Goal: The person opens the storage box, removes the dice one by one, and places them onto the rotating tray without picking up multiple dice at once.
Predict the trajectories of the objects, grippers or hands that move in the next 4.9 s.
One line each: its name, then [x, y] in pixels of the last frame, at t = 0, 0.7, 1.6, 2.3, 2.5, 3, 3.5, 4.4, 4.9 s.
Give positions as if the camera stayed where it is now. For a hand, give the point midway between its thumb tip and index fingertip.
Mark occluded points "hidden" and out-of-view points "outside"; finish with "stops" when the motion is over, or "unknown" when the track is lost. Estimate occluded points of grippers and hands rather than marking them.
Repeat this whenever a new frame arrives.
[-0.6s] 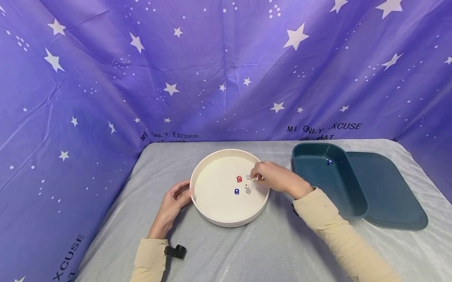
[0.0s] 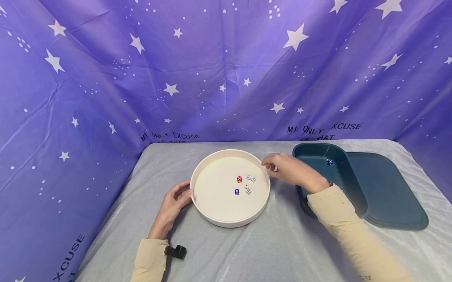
right hand: [269, 171] [290, 165] [313, 163] [324, 162] [325, 162] [327, 165] [324, 170] [298, 163] [283, 165]

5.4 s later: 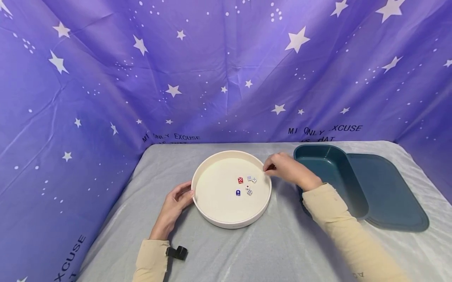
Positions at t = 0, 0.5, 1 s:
right hand: [268, 174] [257, 184] [256, 186]

